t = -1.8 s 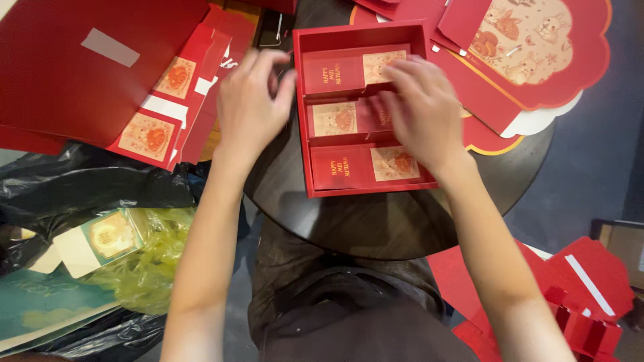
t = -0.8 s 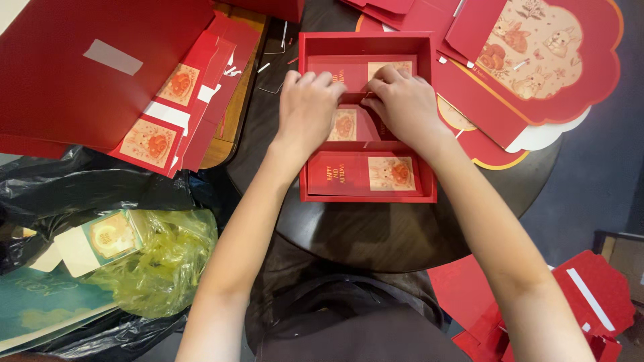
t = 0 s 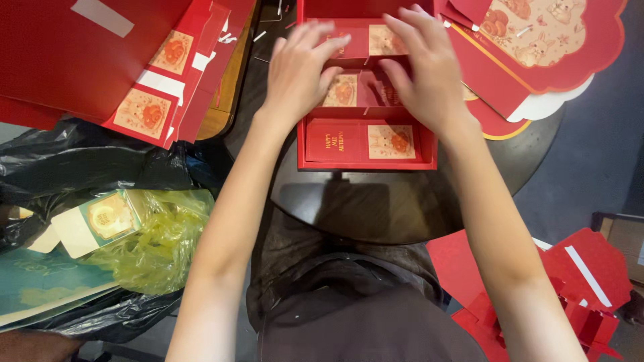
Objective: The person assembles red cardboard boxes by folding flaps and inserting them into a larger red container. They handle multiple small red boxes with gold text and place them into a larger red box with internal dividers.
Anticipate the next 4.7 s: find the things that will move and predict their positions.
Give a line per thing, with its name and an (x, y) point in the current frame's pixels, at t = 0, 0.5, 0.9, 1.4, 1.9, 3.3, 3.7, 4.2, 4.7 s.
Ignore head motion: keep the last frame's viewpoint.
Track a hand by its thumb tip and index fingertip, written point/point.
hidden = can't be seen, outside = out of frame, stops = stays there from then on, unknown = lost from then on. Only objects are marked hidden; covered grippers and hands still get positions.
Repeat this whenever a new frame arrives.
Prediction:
red compartment box tray: (366, 85) (365, 86) (363, 86) (365, 81) (361, 85) (400, 160) (390, 180) (396, 183) (396, 183)
left hand: (340, 67)/(344, 36) (329, 106)/(328, 110) (337, 103)/(341, 105) (325, 142)/(315, 132) (334, 171)/(343, 154) (241, 129)/(241, 111) (176, 170)/(176, 147) (176, 164)/(173, 149) (196, 165)/(188, 162)
right hand: (393, 66)/(394, 30) (412, 131)/(406, 74) (411, 133)/(425, 68) (346, 117)/(344, 92) (310, 115)/(317, 108) (315, 260)/(328, 208) (323, 244)/(314, 222) (255, 211)/(243, 186) (213, 129)/(222, 122)

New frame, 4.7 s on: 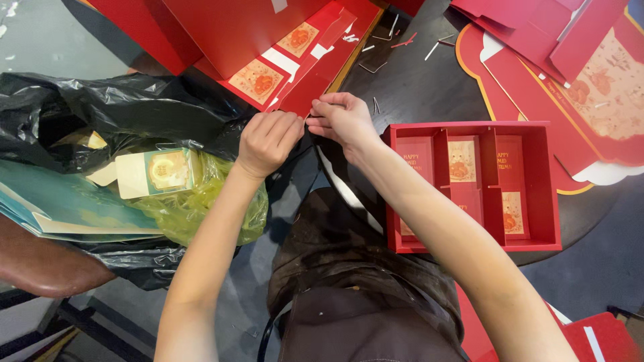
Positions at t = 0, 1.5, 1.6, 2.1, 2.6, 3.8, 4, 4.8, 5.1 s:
long red slotted divider strip: (324, 68) (337, 72) (336, 70) (390, 144) (478, 156) (414, 122) (412, 115) (420, 80) (436, 111)
left hand: (300, 125)/(298, 120) (325, 127)/(323, 123) (333, 125)/(331, 125) (372, 213)/(375, 224) (437, 214)/(443, 130) (390, 150)/(402, 124) (382, 138)/(390, 124) (403, 89)/(401, 69) (408, 123)/(391, 114)
right hand: (316, 102)/(321, 100) (329, 93)/(325, 86) (333, 92)/(326, 88) (444, 124)/(413, 110) (445, 192)/(439, 172) (452, 129)/(454, 123) (451, 122)/(454, 118) (450, 90)/(460, 80) (478, 120)/(483, 109)

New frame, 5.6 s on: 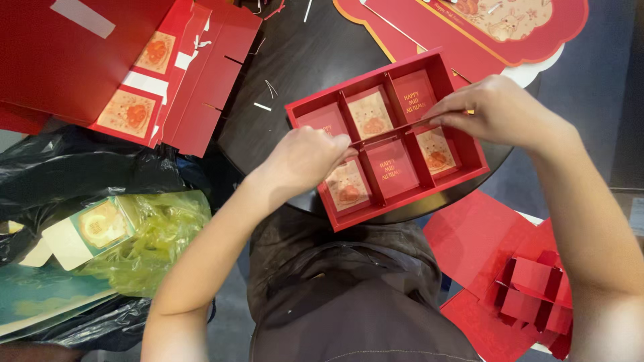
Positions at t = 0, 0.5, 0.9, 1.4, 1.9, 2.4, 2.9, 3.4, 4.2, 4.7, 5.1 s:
long red slotted divider strip: (390, 134) (389, 139) (392, 138) (387, 140) (391, 143) (390, 145) (387, 145) (386, 144) (385, 146) stops
left hand: (352, 157)/(331, 154) (357, 162)/(339, 158) (359, 164)/(345, 152) (347, 164)/(338, 156) (338, 170)/(345, 160) (345, 177)/(348, 162) (349, 173)/(347, 156) (354, 183)/(360, 146) (351, 178)/(354, 152) (347, 178)/(355, 155) (344, 175)/(358, 147)
right hand: (440, 123)/(429, 113) (436, 127)/(431, 121) (443, 127)/(435, 118) (440, 131)/(430, 120) (444, 133)/(431, 122) (442, 132)/(427, 124) (431, 141)/(408, 130) (421, 141)/(405, 124) (422, 144)/(398, 134) (421, 144)/(397, 130) (420, 143)/(394, 129)

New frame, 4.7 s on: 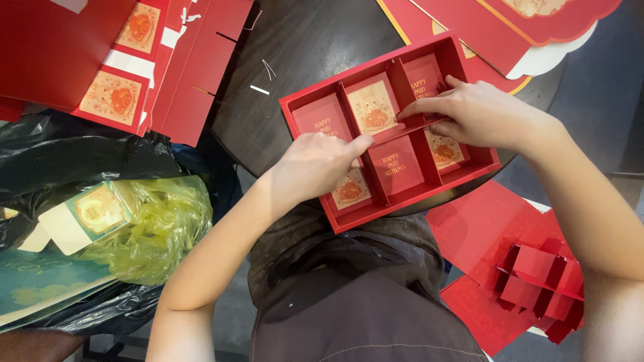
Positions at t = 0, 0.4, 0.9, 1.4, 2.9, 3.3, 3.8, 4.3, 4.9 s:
left hand: (351, 165)/(361, 141) (348, 163)/(364, 133) (347, 162)/(370, 129) (343, 159)/(365, 129) (346, 163)/(338, 152) (338, 159)/(338, 149) (335, 163)/(339, 153) (371, 166)/(372, 139) (383, 135)/(388, 130)
right hand: (433, 130)/(407, 114) (432, 129)/(404, 113) (434, 129)/(401, 113) (434, 131)/(421, 118) (432, 135)/(423, 124) (432, 136)/(422, 125) (426, 134)/(418, 121) stops

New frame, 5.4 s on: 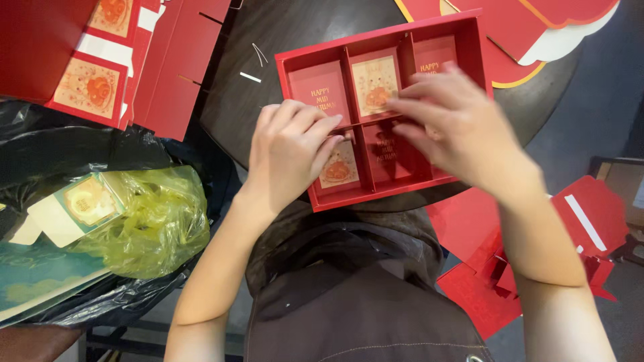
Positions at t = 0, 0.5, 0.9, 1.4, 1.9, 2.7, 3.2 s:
red compartment box tray: (387, 112) (390, 107) (394, 106) (395, 110) (390, 120) (406, 123) (415, 133)
long red slotted divider strip: (384, 119) (393, 116) (399, 111) (399, 121) (387, 130) (409, 128) (415, 141)
left hand: (332, 143)/(329, 128) (297, 141)/(272, 96) (317, 161)/(290, 113) (429, 141)/(434, 118) (454, 110)/(456, 111) (425, 143)/(428, 102) (313, 172)/(289, 125)
right hand: (408, 129)/(398, 102) (353, 135)/(345, 108) (315, 135)/(318, 128) (493, 117)/(530, 78) (484, 137)/(492, 114) (507, 126)/(512, 102) (518, 158)/(532, 119)

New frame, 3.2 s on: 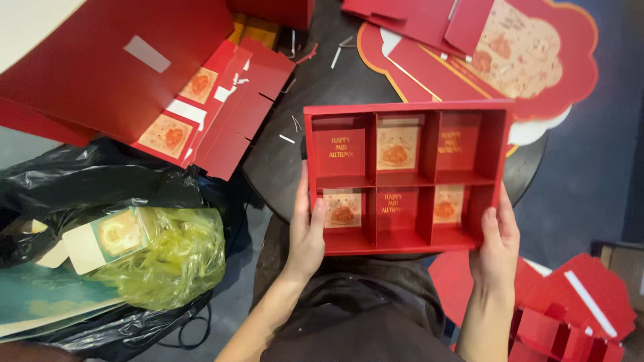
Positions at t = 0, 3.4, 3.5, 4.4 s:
red compartment box tray: (404, 179) hidden outside outside
long red slotted divider strip: (404, 185) hidden outside outside
right hand: (486, 207)/(494, 178) (105, 15)/outside outside outside

